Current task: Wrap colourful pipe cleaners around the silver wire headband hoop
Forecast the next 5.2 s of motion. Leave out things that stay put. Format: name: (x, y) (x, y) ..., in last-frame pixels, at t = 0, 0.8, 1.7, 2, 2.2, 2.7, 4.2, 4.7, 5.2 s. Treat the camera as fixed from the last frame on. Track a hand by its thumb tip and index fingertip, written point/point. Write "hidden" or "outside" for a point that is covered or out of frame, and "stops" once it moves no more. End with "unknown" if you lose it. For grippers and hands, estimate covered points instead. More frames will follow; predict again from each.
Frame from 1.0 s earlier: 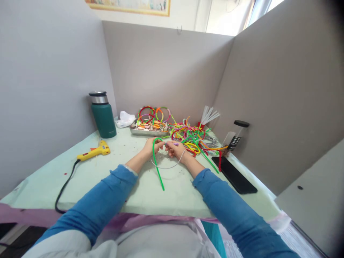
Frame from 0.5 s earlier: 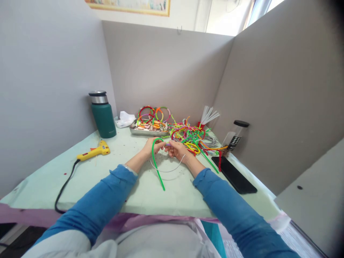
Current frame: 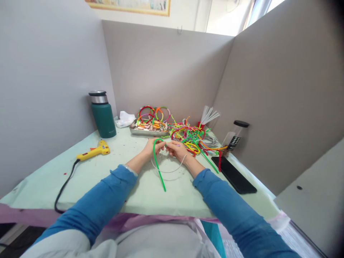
green pipe cleaner: (155, 159) hidden (144, 143) (143, 145) (143, 145) (142, 147) (133, 159) stops

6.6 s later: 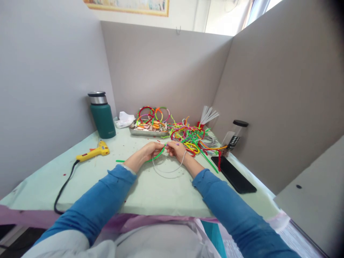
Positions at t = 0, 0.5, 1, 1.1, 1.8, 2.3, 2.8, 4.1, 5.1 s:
green pipe cleaner: (149, 161) (149, 160) (132, 159) (132, 159) (150, 160) (153, 155) (151, 138) (141, 145) (139, 144)
left hand: (166, 146)/(162, 148) (164, 149)/(164, 148) (163, 147)/(164, 148) (164, 146)/(164, 147) (167, 144)/(162, 151) (163, 137)/(165, 151) (153, 127)/(157, 137) (166, 146)/(161, 148) (162, 136)/(161, 144)

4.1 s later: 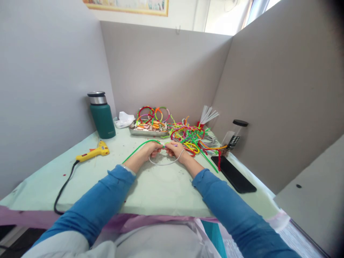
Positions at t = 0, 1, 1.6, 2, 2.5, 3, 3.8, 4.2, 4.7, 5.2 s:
green pipe cleaner: (141, 145) (139, 144) (140, 145) (140, 149) (137, 155) (163, 146) (153, 163) (154, 165) (153, 163) (152, 161)
left hand: (165, 146)/(160, 148) (162, 136)/(161, 144) (164, 145)/(165, 143) (164, 144)/(165, 141) (163, 145)/(165, 145) (164, 146)/(164, 149) stops

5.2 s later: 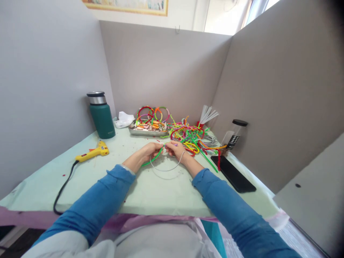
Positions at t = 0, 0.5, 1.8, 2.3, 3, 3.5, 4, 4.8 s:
green pipe cleaner: (152, 161) (152, 159) (152, 156) (148, 145) (147, 143) (142, 143) (139, 146) (137, 145)
left hand: (164, 146)/(163, 149) (163, 149)/(164, 150) (167, 143)/(162, 150) (161, 135)/(162, 147) (157, 135)/(163, 147) (165, 141)/(162, 147) (164, 144)/(162, 147) (162, 141)/(160, 145)

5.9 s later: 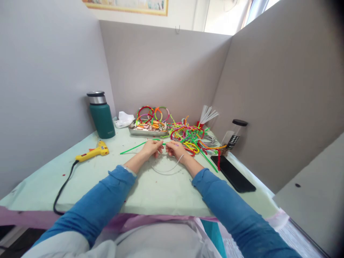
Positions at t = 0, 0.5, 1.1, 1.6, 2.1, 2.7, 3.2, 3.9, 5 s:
green pipe cleaner: (141, 145) (142, 143) (139, 151) (163, 147) (151, 160) (151, 160) (153, 166) (152, 162) (152, 160)
left hand: (164, 141)/(163, 148) (164, 143)/(164, 141) (164, 145)/(165, 145) (164, 145)/(164, 147) (167, 146)/(163, 150) (167, 146)/(162, 150) (165, 147)/(164, 150) (164, 150)/(165, 149) (164, 145)/(164, 149)

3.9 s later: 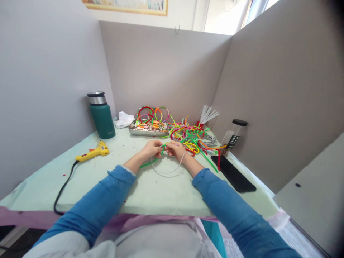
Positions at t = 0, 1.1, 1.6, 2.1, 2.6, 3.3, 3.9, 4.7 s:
green pipe cleaner: (152, 162) (152, 160) (152, 156) (149, 146) (153, 154) (146, 138) (144, 140) (144, 141)
left hand: (164, 150)/(165, 149) (164, 145)/(164, 149) (167, 143)/(163, 150) (163, 137)/(163, 148) (166, 141)/(163, 149) (156, 134)/(159, 145) (167, 143)/(162, 149) (165, 139)/(162, 146)

